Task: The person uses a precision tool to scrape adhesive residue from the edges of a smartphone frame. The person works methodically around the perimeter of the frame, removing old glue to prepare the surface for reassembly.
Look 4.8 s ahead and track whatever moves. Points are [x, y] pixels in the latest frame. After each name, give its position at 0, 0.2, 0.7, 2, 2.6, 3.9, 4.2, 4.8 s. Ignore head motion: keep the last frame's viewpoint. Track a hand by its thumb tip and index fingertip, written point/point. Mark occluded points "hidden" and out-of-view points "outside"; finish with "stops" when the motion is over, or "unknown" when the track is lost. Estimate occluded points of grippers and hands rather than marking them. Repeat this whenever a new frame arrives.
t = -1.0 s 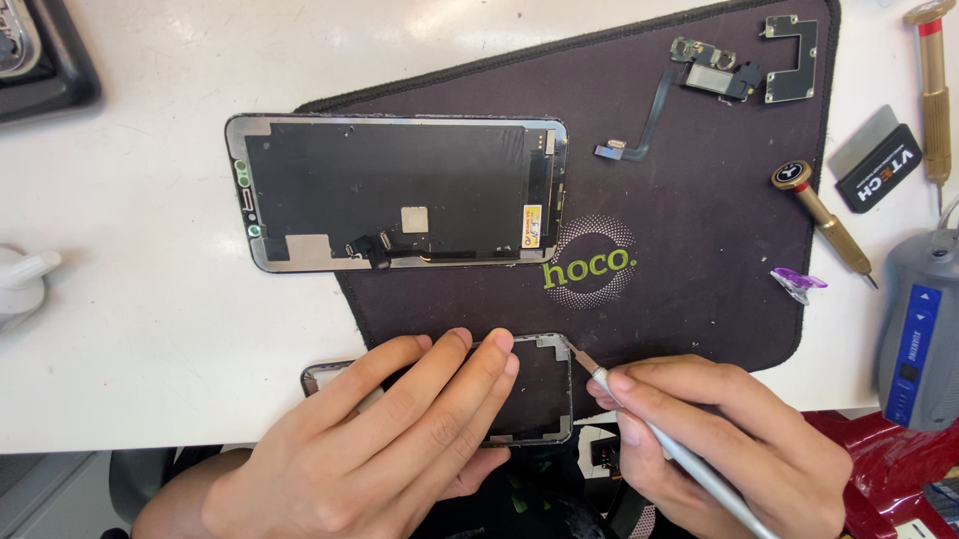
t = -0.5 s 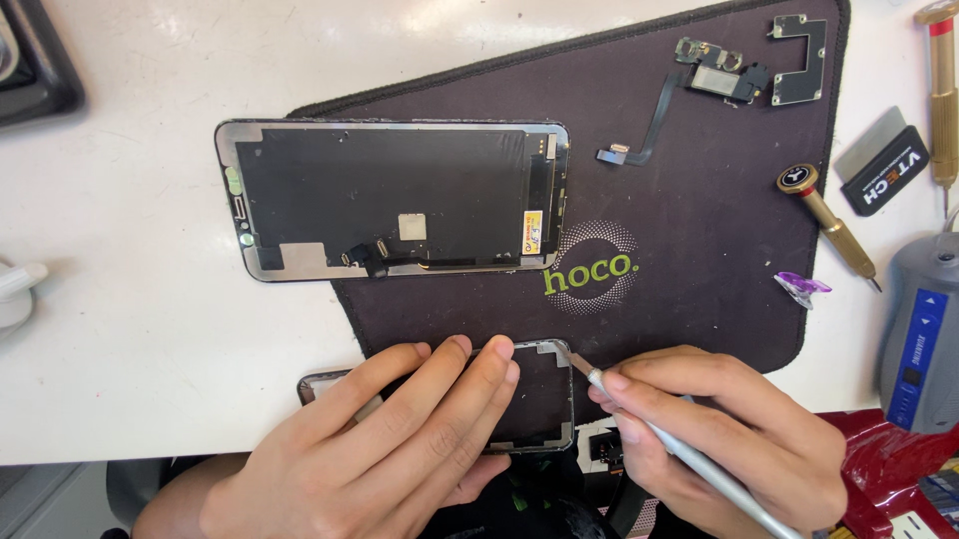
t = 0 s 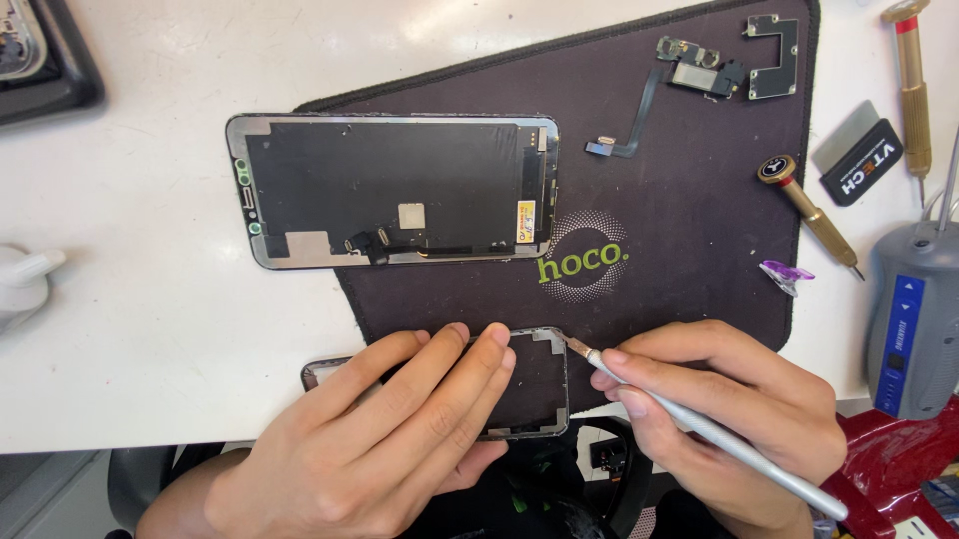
silver precision knife: [701, 425] [691, 429] [703, 422] [660, 424] [642, 421] [623, 422] [612, 420] [611, 428]
left hand: [496, 439]/[497, 358] [497, 436]/[497, 355] [495, 433]/[497, 355] [489, 435]/[462, 357] [449, 471]/[427, 355] [436, 443]/[439, 354] [433, 440]/[436, 352] [431, 436]/[430, 353]
right hand: [610, 377]/[610, 343] [606, 380]/[607, 343] [603, 371]/[602, 333] [571, 375]/[567, 336] [556, 377]/[548, 338] [548, 387]/[540, 343] [541, 383]/[534, 340] [526, 387]/[511, 345]

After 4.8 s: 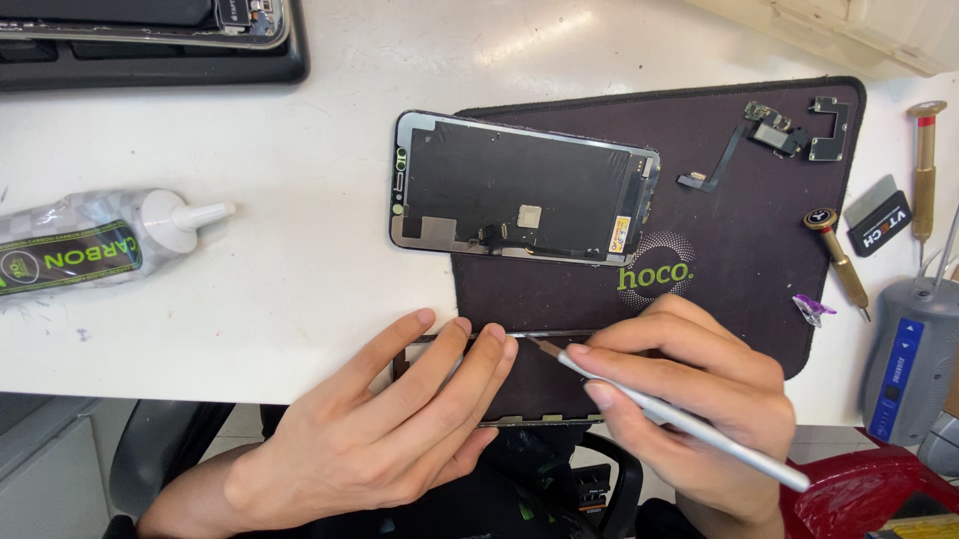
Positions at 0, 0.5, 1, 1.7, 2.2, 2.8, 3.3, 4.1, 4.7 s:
silver precision knife: [667, 413] [635, 415] [629, 418] [621, 416] [619, 411] [613, 406] [627, 412] [606, 420] [590, 428]
thin black smartphone frame: [512, 380] [482, 380] [478, 380] [473, 389] [472, 390] [469, 389] [469, 384] [470, 378] [459, 382]
left hand: [486, 422]/[500, 343] [461, 438]/[457, 344] [462, 438]/[430, 340] [470, 457]/[438, 352] [475, 458]/[435, 352] [471, 456]/[430, 350] [464, 439]/[436, 358] [464, 429]/[428, 341] [462, 437]/[399, 354]
right hand: [584, 379]/[580, 339] [559, 383]/[553, 339] [543, 386]/[538, 344] [548, 389]/[539, 357] [549, 383]/[539, 358] [543, 382]/[530, 352] [549, 382]/[549, 345] [535, 383]/[531, 344] [521, 387]/[516, 350]

